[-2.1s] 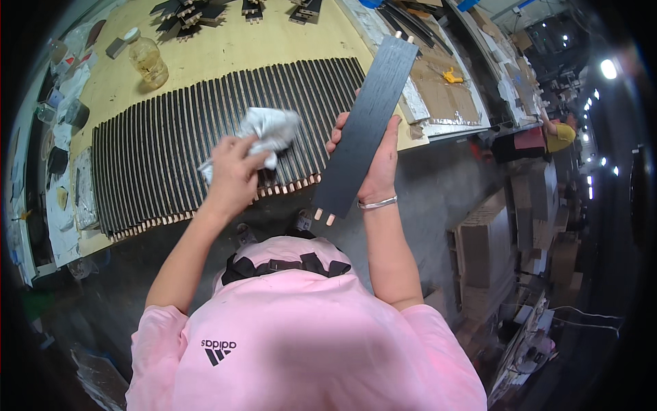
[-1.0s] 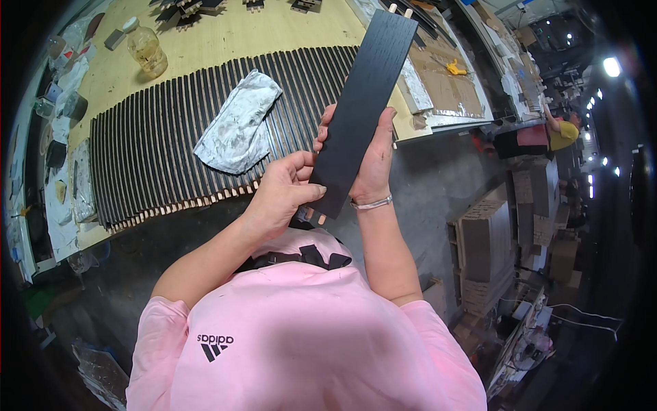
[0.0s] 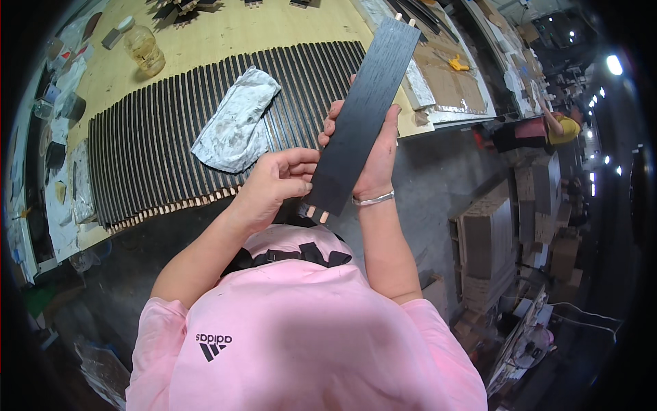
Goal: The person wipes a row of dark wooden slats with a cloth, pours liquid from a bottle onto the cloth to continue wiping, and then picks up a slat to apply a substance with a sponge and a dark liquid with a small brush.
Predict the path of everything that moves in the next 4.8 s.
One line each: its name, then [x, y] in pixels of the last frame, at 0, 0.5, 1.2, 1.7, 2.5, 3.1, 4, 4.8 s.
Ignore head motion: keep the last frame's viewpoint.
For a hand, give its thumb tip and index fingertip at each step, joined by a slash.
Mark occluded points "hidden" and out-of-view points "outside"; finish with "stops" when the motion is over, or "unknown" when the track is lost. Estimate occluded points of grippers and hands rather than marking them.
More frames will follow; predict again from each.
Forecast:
black wooden slat with dowels: [363, 115] [358, 114] [288, 98] [182, 111] [145, 126] [167, 112] [167, 115] [170, 119]
yellow sponge with a blackened face: [61, 191] [61, 191] [61, 191] [62, 191] [71, 161] [103, 182] [104, 186] [106, 173]
left hand: [310, 191]/[327, 161] [318, 173]/[332, 177] [179, 171]/[185, 161] [66, 199]/[61, 199] [62, 185]/[66, 154] [115, 204]/[104, 177] [120, 204]/[115, 188] [113, 193]/[111, 177]
right hand: [402, 104]/[342, 107] [392, 102]/[348, 80] [317, 86]/[272, 106] [203, 92]/[172, 112] [161, 109]/[134, 134] [183, 94]/[156, 119] [183, 93]/[154, 119] [183, 107]/[157, 125]

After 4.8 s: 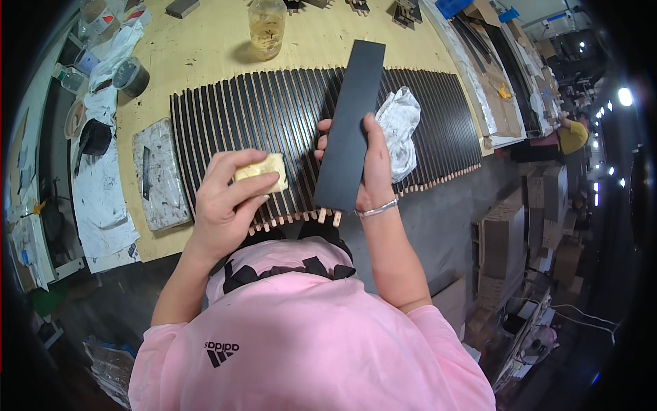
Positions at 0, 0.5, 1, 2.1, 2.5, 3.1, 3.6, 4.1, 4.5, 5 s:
black wooden slat with dowels: [351, 123] [326, 170] [329, 172] [348, 188] [354, 193] [388, 142] [383, 153] [410, 174] [427, 179] [445, 176]
stained white cloth: [398, 134] [398, 134] [398, 134] [398, 134] [398, 134] [398, 134] [398, 134] [398, 134] [398, 134] [424, 153]
yellow sponge with a blackened face: [262, 173] [244, 112] [253, 114] [282, 134] [294, 145] [321, 190] [270, 195] [111, 180] [111, 186] [111, 186]
left hand: [259, 198]/[271, 178] [265, 149]/[272, 112] [259, 147]/[268, 116] [288, 161]/[298, 129] [293, 166]/[303, 139] [318, 209]/[335, 188] [266, 209]/[279, 194] [116, 180]/[108, 166] [343, 141]/[352, 116] [420, 158]/[428, 139]
right hand: [370, 115]/[332, 126] [338, 207]/[323, 201] [341, 205]/[329, 200] [359, 187]/[335, 198] [364, 195]/[342, 206] [413, 119]/[379, 109] [413, 124]/[380, 120] [435, 151]/[404, 139] [453, 164]/[425, 157] [476, 164]/[454, 152]

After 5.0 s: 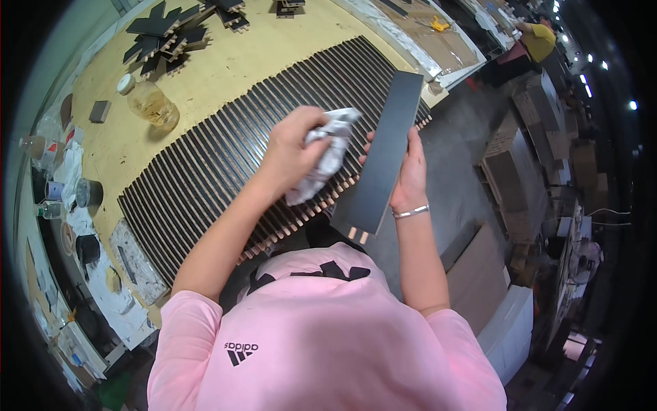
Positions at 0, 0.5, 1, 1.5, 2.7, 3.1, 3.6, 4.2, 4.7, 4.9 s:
black wooden slat with dowels: [383, 154] [388, 134] [353, 135] [399, 57] [403, 64] stops
black wooden slat with dowels: hidden hidden hidden hidden [377, 78] [364, 69] [345, 70] [352, 56] stops
stained white cloth: [324, 152] [345, 168] [354, 163] [304, 159] [310, 122] [351, 167] [292, 134] [345, 166] stops
left hand: [334, 153]/[334, 130] [326, 205]/[334, 190] [329, 185]/[335, 169] [289, 166]/[283, 159] [291, 127]/[284, 119] [329, 180]/[336, 164] [291, 140]/[283, 120] [350, 158]/[358, 134] stops
right hand: [413, 126]/[378, 126] [414, 110]/[380, 111] [368, 116]/[345, 119] [391, 67]/[399, 59] [394, 63]/[374, 66] [383, 54]/[351, 65] [370, 53]/[333, 72] [383, 49]/[335, 63] stops

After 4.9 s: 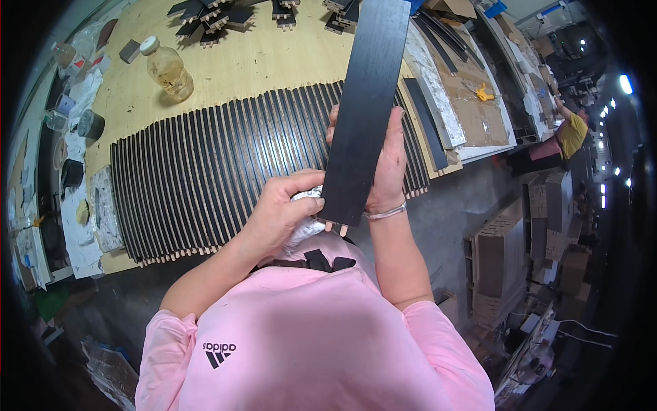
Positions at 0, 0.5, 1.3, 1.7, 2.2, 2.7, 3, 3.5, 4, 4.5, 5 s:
black wooden slat with dowels: [365, 105] [363, 103] [362, 115] [364, 114] [341, 111] [342, 123] [346, 125] [358, 128] [369, 124] [373, 123] [315, 129]
stained white cloth: [306, 216] [305, 214] [290, 165] [288, 187] [257, 148] [250, 144] [250, 144] [250, 144] [250, 144] [257, 143] [331, 176]
left hand: [321, 208]/[340, 187] [320, 207]/[339, 185] [299, 162]/[303, 137] [282, 199]/[292, 191] [259, 167]/[264, 151] [314, 198]/[309, 190] [309, 193]/[305, 191] [306, 193]/[305, 190] [304, 183]/[302, 179] [288, 163]/[284, 153] [309, 172]/[326, 156]
right hand: [401, 106]/[347, 106] [400, 106]/[346, 105] [394, 111]/[348, 107] [394, 103]/[351, 104] [370, 94]/[332, 98] [373, 102]/[348, 101] [376, 107]/[351, 103] [386, 112]/[363, 104] [400, 118]/[379, 106] [402, 112]/[377, 106] [343, 118]/[316, 125]

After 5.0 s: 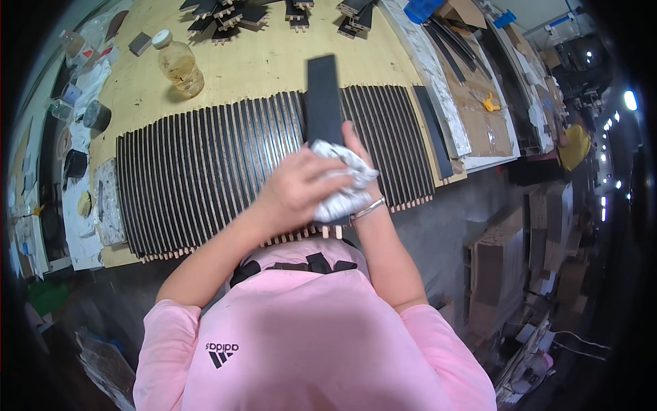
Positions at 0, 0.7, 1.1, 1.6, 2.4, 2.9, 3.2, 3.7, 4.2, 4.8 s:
black wooden slat with dowels: [326, 134] [291, 127] stops
stained white cloth: [343, 181] [281, 157] [272, 171] [315, 144] [186, 182] [164, 173] [149, 152] [165, 147] [176, 154] [169, 161]
clear bottle of yellowish liquid with white cap: [180, 66] [180, 66] [180, 66] [180, 66] [180, 66] [175, 54] [163, 87] [193, 113] [194, 106] [173, 104]
left hand: [320, 176]/[337, 161] [273, 162]/[269, 129] [248, 160]/[234, 134] [240, 181]/[229, 150] [179, 194]/[187, 174] [155, 179]/[165, 160] [142, 152]/[151, 135] [146, 139]/[170, 127] [155, 145]/[179, 134] [145, 155]/[170, 142]
right hand: [355, 124]/[327, 130] [289, 158]/[285, 150] [297, 176]/[298, 179] [320, 120]/[322, 134] [212, 90]/[222, 78] [173, 76]/[192, 45] [184, 110]/[192, 67] [231, 121]/[215, 94] [237, 107]/[219, 90] [209, 110]/[202, 85]

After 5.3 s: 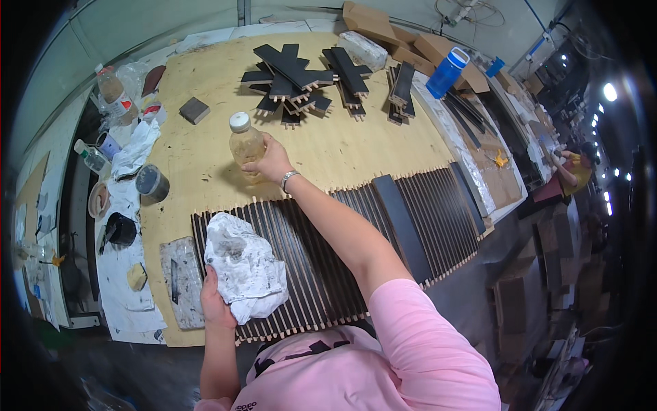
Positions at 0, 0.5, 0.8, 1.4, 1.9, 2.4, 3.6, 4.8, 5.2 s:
black wooden slat with dowels: [402, 228] [401, 225] [399, 220] [406, 233] [429, 233] [427, 254] [430, 248] [473, 218] [445, 219]
stained white cloth: [244, 267] [312, 238] [398, 247] [382, 205] [426, 253] [414, 230] [364, 201] [448, 228] [446, 240]
left hand: [208, 265]/[229, 250] [291, 233]/[308, 222] [400, 273]/[409, 251] [382, 226]/[389, 206] [417, 266]/[429, 245] [410, 255]/[419, 234] [350, 173]/[362, 175] [431, 264]/[441, 244] [420, 255]/[444, 245]
right hand: [242, 169]/[254, 137] [396, 261]/[419, 234] [398, 275]/[416, 255] [395, 270]/[413, 250] [437, 263]/[419, 263] [429, 274]/[410, 278] [446, 280]/[420, 282] [465, 220]/[452, 214] [437, 237]/[426, 230]

